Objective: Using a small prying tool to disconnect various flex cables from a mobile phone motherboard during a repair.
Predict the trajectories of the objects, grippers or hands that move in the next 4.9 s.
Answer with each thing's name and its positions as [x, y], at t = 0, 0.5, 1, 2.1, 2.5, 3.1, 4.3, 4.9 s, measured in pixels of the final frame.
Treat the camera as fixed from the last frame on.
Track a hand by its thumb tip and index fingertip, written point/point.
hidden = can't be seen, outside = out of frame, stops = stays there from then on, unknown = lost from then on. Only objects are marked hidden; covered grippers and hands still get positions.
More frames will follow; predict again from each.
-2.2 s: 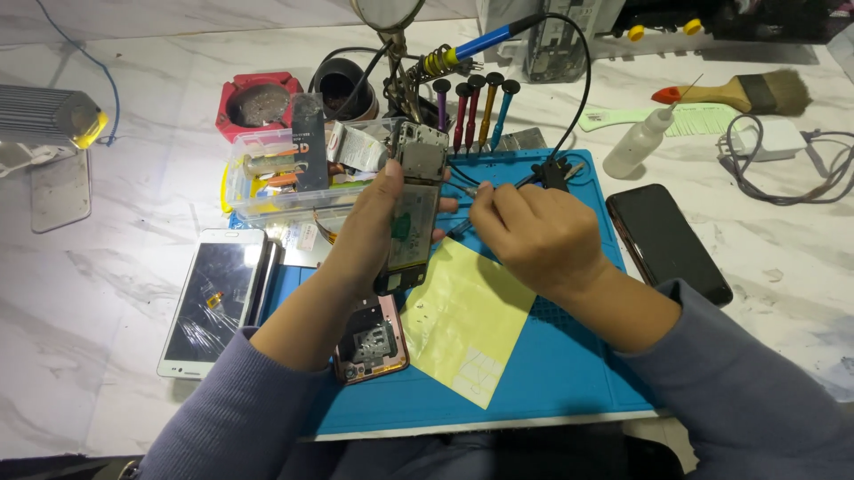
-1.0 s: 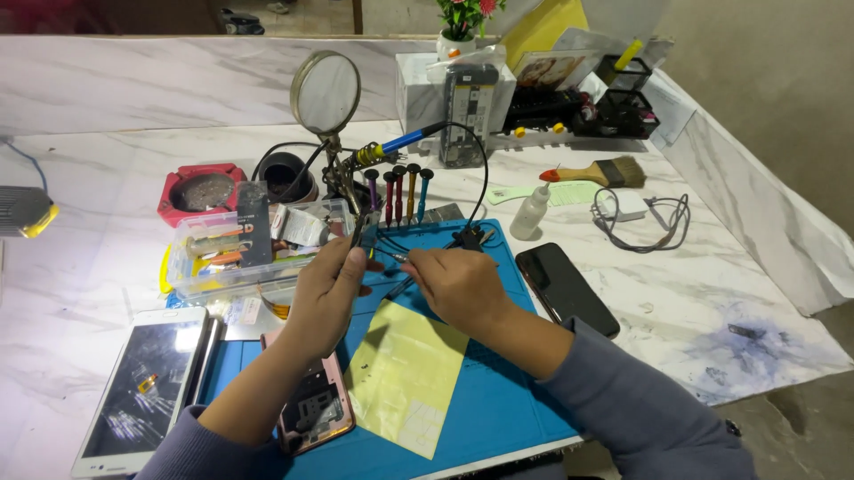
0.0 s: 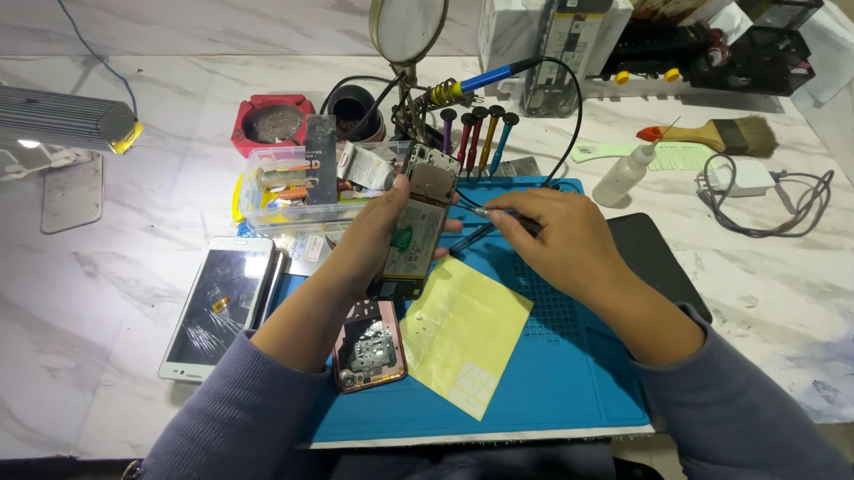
opened smartphone with exposed battery: [418, 223] [419, 223] [416, 221] [419, 222] [419, 222] [437, 205] [441, 212] [431, 238]
grey precision screwdriver: [514, 221] [515, 222] [483, 214] [512, 227] [513, 225] [512, 225] [495, 227] [508, 233]
left hand: [406, 175]/[450, 197] [405, 170]/[454, 193] [403, 176]/[450, 197] [401, 171]/[456, 186] [398, 169]/[457, 185] [441, 211]/[458, 184] [444, 215]/[459, 176] [433, 204]/[452, 213]
right hand: [493, 209]/[489, 206] [498, 214]/[497, 209] [495, 218]/[486, 211] [493, 218]/[486, 208] [494, 218]/[491, 209] [499, 220]/[490, 217] [495, 213]/[495, 255] [496, 224]/[487, 227]

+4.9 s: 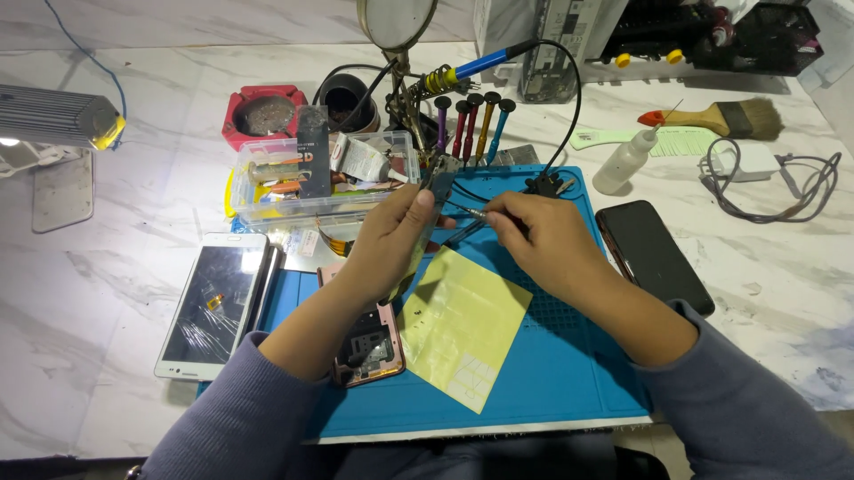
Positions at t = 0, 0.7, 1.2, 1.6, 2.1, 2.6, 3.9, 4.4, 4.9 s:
opened smartphone with exposed battery: [426, 229] [422, 231] [428, 232] [429, 231] [424, 226] [426, 227] [413, 216] [420, 219] [423, 222]
grey precision screwdriver: [504, 223] [497, 223] [509, 225] [512, 224] [516, 225] [514, 225] [525, 225] [524, 227] [511, 223]
left hand: [426, 194]/[447, 204] [417, 184]/[450, 208] [421, 191]/[454, 208] [419, 188]/[456, 207] [408, 181]/[453, 206] [412, 176]/[458, 201] [375, 162]/[458, 179] [385, 166]/[463, 181] [396, 180]/[459, 190]
right hand: [492, 213]/[483, 218] [491, 218]/[490, 220] [498, 225]/[493, 203] [500, 225]/[499, 199] [491, 230]/[494, 189] [501, 226]/[495, 205] [513, 219]/[510, 209] [509, 222]/[509, 213] [512, 228]/[504, 217]

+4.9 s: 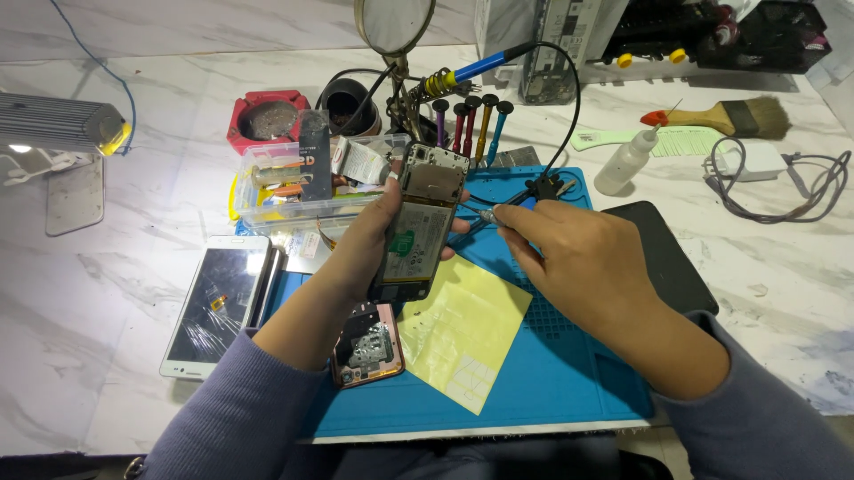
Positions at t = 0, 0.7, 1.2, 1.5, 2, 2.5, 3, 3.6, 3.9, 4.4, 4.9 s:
opened smartphone with exposed battery: [420, 223] [434, 203] [428, 206] [435, 203] [414, 231] [423, 232] [423, 233] [423, 232] [428, 240] [408, 226] [441, 262]
grey precision screwdriver: [507, 224] [489, 223] [497, 224] [487, 221] [490, 229] [497, 221] [494, 228] [521, 227] [486, 229] [518, 230] [562, 197]
left hand: [392, 181]/[457, 191] [431, 204]/[447, 174] [424, 192]/[447, 192] [435, 206]/[451, 173] [403, 173]/[443, 207] [414, 189]/[453, 204] [411, 190]/[453, 209] [404, 176]/[458, 197] [430, 201]/[455, 213] [387, 171]/[444, 193] [416, 197]/[485, 211]
right hand: [508, 228]/[501, 217] [486, 221]/[497, 219] [477, 220]/[484, 209] [490, 212]/[484, 239] [480, 228]/[492, 230] [500, 207]/[502, 241] [484, 230]/[494, 234] [505, 215]/[507, 224] [493, 230]/[499, 236] [506, 227]/[497, 225] [538, 198]/[552, 188]

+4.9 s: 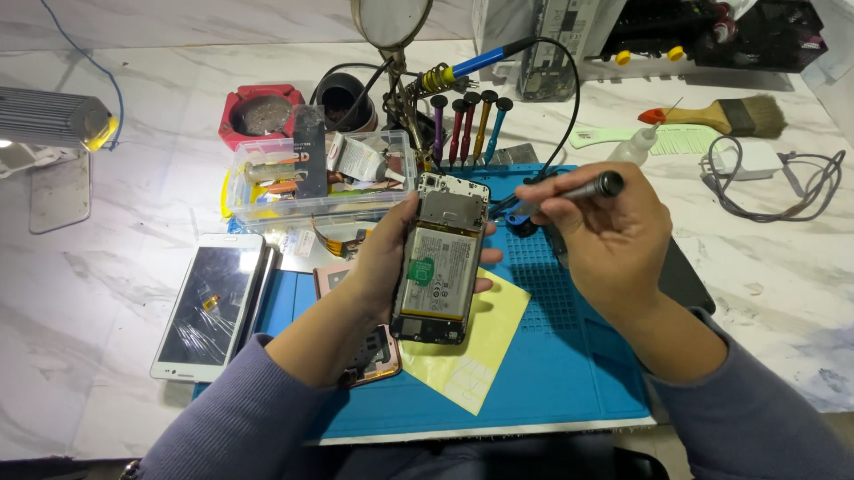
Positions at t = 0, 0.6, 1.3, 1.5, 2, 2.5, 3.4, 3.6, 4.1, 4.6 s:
opened smartphone with exposed battery: [442, 260] [451, 272] stops
grey precision screwdriver: [567, 195] [562, 238] [541, 235] [545, 230] [580, 214] [562, 226] [568, 211] [573, 215] [549, 235] [544, 235]
left hand: [417, 193]/[486, 208] [419, 199]/[498, 222] [416, 199]/[496, 225] [421, 203]/[499, 226] [425, 206]/[502, 225] [425, 207]/[500, 227] [420, 204]/[497, 221] [421, 202]/[499, 223] [419, 203]/[500, 226] [420, 205]/[493, 220]
right hand: [543, 196]/[557, 186] [540, 249]/[608, 234] [506, 247]/[587, 235] [506, 247]/[591, 213] [525, 229]/[630, 211] [515, 241]/[606, 227] [523, 224]/[613, 205] [525, 227]/[619, 215] [513, 242]/[599, 225] [507, 243]/[582, 225]

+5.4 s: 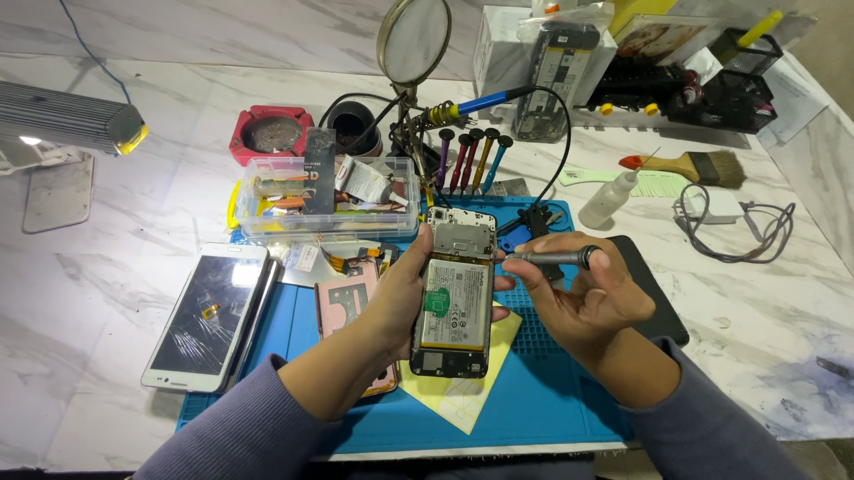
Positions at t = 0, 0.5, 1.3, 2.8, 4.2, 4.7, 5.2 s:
opened smartphone with exposed battery: [455, 292] [455, 293] [457, 298] [465, 304] [444, 236] [436, 254] [436, 268]
grey precision screwdriver: [552, 257] [543, 236] [527, 241] [535, 237] [509, 253] [497, 252] [497, 248]
left hand: [431, 229]/[494, 244] [426, 234]/[487, 251] [430, 227]/[491, 245] [437, 234]/[500, 251] [435, 235]/[461, 198] [425, 221]/[449, 233] [422, 225]/[457, 236]
right hand: [518, 267]/[602, 261] [512, 254]/[584, 220] [506, 263]/[549, 208] [513, 259]/[552, 208] [492, 247]/[484, 249] [482, 254]/[486, 236] [498, 246]/[500, 250]

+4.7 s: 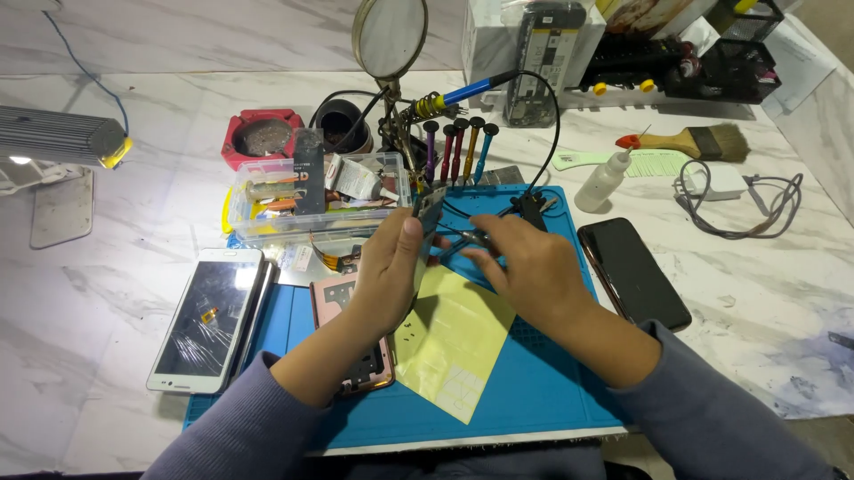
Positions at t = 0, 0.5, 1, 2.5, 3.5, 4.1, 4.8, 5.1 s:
opened smartphone with exposed battery: [424, 247] [424, 261] [431, 264] [426, 260] [415, 252] [397, 240] [414, 260] [418, 260]
grey precision screwdriver: [486, 241] [485, 238] [487, 242] [504, 244] [500, 248] [497, 249] [498, 242] [503, 235]
left hand: [410, 214]/[438, 225] [406, 218]/[445, 228] [418, 225]/[451, 227] [411, 219]/[451, 222] [384, 203]/[446, 215] [353, 186]/[429, 196] [382, 189]/[454, 218] [388, 196]/[457, 222]
right hand: [470, 244]/[474, 226] [486, 235]/[488, 239] [494, 240]/[489, 242] [487, 243]/[490, 248] [482, 246]/[481, 238] [481, 248]/[480, 238] [484, 242]/[486, 229] [494, 233]/[497, 223]

